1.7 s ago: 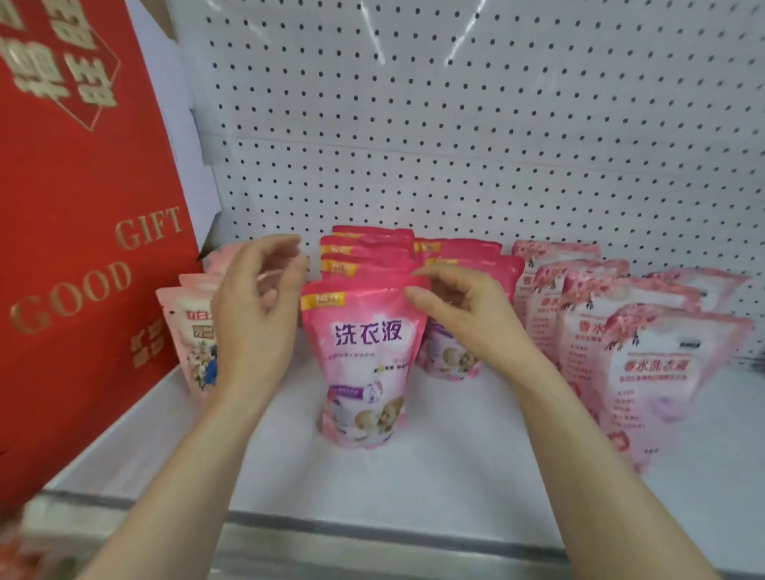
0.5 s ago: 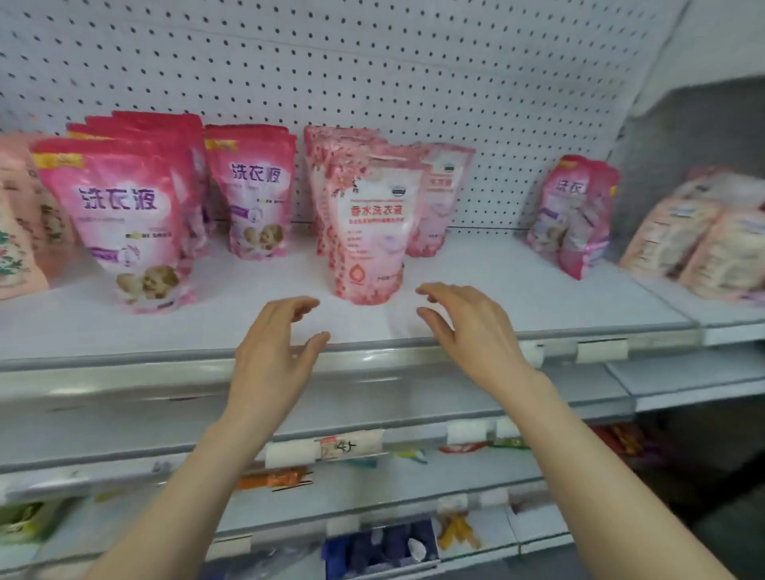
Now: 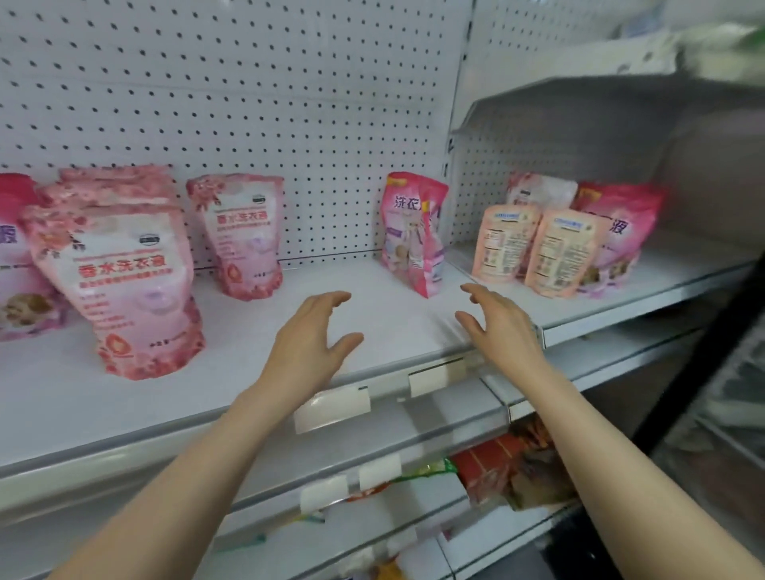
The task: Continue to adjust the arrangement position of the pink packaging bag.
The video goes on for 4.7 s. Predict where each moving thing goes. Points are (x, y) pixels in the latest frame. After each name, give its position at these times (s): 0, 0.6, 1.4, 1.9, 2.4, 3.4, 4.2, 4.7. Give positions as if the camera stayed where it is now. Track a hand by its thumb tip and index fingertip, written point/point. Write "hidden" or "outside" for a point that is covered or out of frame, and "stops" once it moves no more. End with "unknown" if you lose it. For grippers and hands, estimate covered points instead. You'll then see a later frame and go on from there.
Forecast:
hot pink detergent pouch: (424, 245) (428, 254) (343, 274) (289, 284) outside outside outside outside
hot pink detergent pouch: (400, 218) (400, 218) (404, 243) (398, 243) (222, 308) outside outside outside
left hand: (360, 334)/(348, 294) (442, 240)/(426, 236) (355, 253)/(353, 245) (306, 268)/(290, 256) outside outside outside outside
right hand: (460, 313)/(464, 287) (486, 260)/(488, 243) (409, 238)/(412, 232) (408, 226)/(409, 224) (189, 306)/(192, 294) outside outside outside

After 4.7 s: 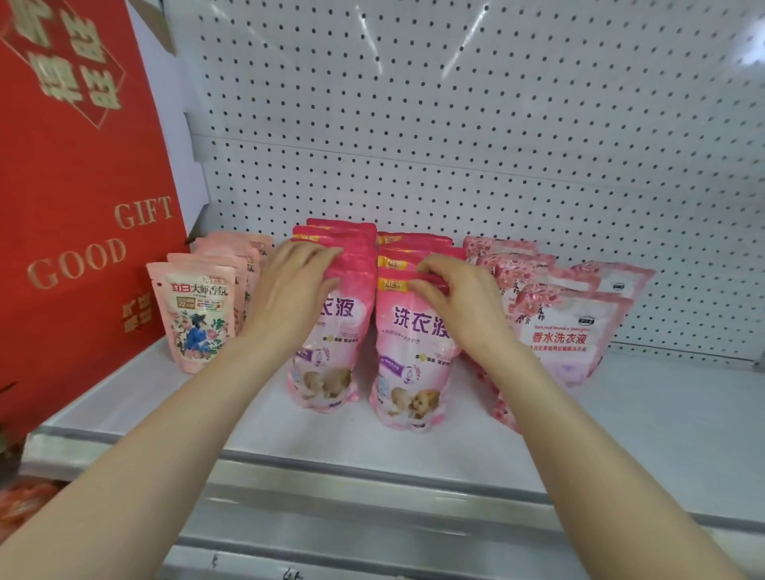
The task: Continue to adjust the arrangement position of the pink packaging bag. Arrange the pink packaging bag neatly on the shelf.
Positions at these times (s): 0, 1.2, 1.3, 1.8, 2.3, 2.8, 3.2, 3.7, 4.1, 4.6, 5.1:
hot pink detergent pouch: (329, 341) (328, 322) stops
small peach pouch with lady picture: outside outside outside outside outside outside outside outside outside outside (758, 533)
left hand: (337, 277)/(334, 247) (580, 466)/(583, 436) (674, 493)/(673, 460) outside outside outside outside outside outside outside outside
right hand: (408, 281)/(416, 283) (713, 523)/(707, 488) outside outside outside outside outside outside outside outside outside

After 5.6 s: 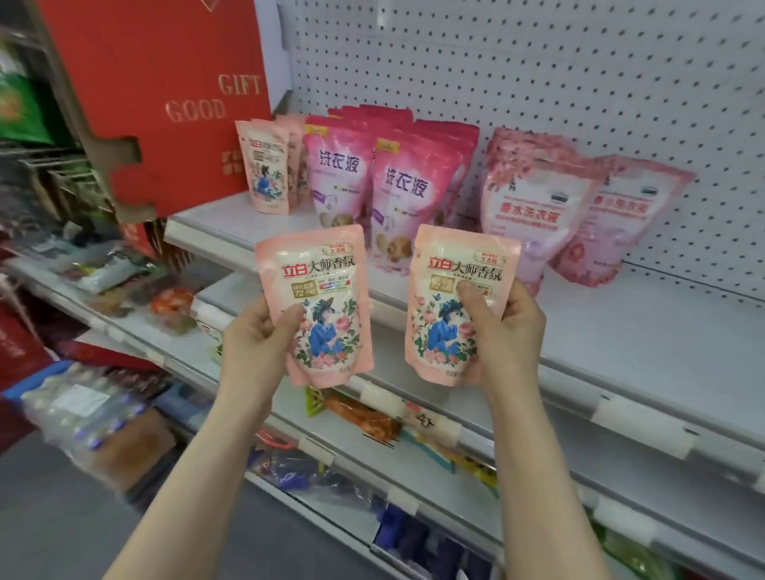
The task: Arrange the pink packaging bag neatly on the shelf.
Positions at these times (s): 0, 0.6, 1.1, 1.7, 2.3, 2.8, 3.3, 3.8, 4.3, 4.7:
small peach pouch with lady picture: (318, 306) (187, 201) (191, 184) (221, 169) (228, 176) stops
small peach pouch with lady picture: (457, 306) (268, 188) (260, 168) (249, 154) stops
left hand: (297, 307)/(301, 293) (169, 199)/(174, 190) (175, 179)/(181, 172) (207, 169)/(204, 155) (228, 210)/(212, 170) (214, 220)/(207, 189) (319, 284)/(332, 267) (659, 441)/(690, 418) outside outside
right hand: (464, 287)/(471, 276) (265, 165)/(267, 153) (247, 154)/(255, 155) (228, 132)/(240, 147) (234, 134)/(239, 136) (261, 177)/(268, 165) (399, 325)/(413, 310) outside outside outside

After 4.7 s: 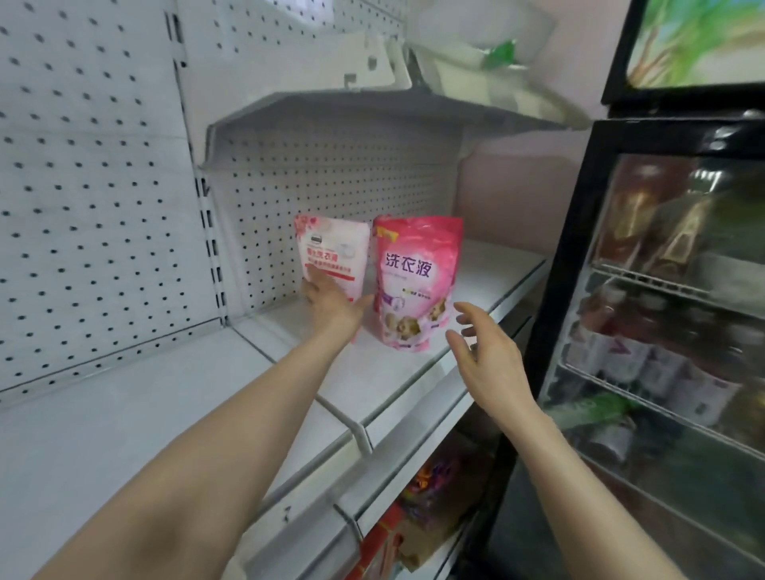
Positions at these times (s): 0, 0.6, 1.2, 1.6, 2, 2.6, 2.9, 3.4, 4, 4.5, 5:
pale pink floral detergent pouch: (333, 261) (331, 280) (291, 306) (192, 427) outside hidden hidden hidden hidden hidden hidden
hot pink detergent pouch: (414, 281) (405, 280) (393, 288) (335, 322) (146, 458) hidden hidden hidden hidden hidden hidden
left hand: (373, 296)/(307, 268) (343, 289)/(334, 277) (292, 303)/(277, 295) (175, 427)/(159, 416) outside unknown
right hand: (451, 332)/(456, 304) (410, 296)/(417, 285) (400, 282)/(402, 279) (339, 320)/(339, 308) (144, 456)/(145, 437) unknown

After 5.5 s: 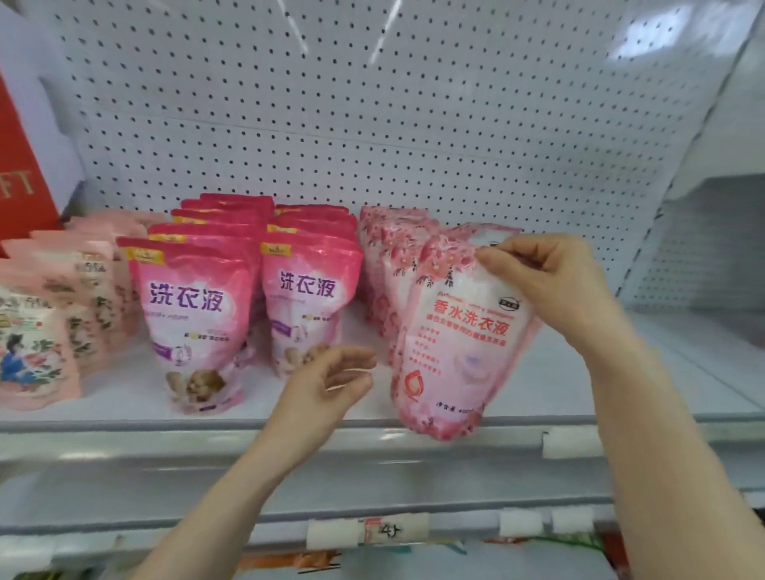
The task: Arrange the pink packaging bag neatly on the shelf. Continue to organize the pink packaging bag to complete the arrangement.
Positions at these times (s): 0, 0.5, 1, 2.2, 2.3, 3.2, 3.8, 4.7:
pale pink floral detergent pouch: (460, 335) (534, 299) (495, 292) (505, 290) stops
pale pink floral detergent pouch: outside outside outside outside outside outside outside (728, 324)
left hand: (369, 379)/(373, 357) (450, 259)/(451, 225) (440, 245)/(437, 246) (714, 433)/(724, 414) (759, 425)/outside outside outside outside
right hand: (479, 250)/(483, 270) (539, 238)/(538, 247) (511, 239)/(503, 240) outside outside outside outside outside

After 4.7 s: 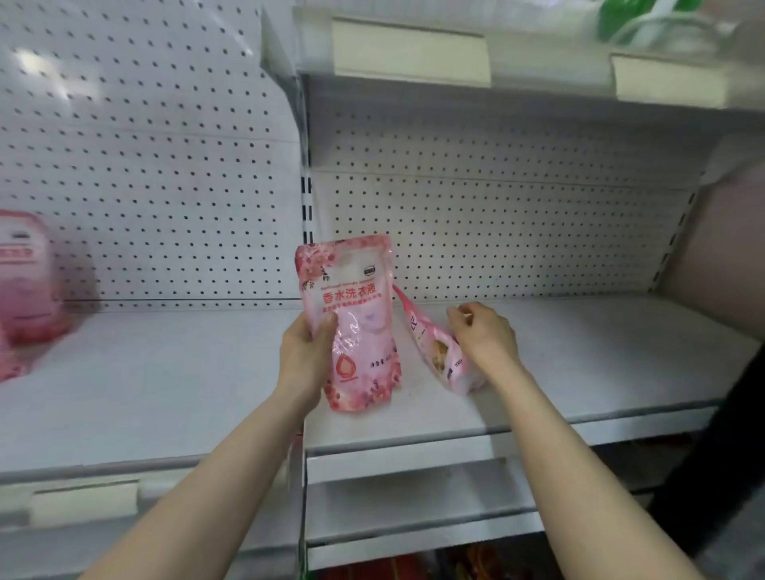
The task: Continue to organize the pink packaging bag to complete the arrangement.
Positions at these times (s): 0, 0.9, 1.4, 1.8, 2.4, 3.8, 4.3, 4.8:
hot pink detergent pouch: (440, 344) (252, 412) outside outside outside outside stops
pale pink floral detergent pouch: (353, 323) (110, 437) outside outside outside outside outside outside
left hand: (333, 313)/(341, 313) (12, 447)/(34, 424) outside outside outside outside outside outside
right hand: (450, 308)/(457, 312) (238, 396)/(250, 379) outside outside outside outside outside outside

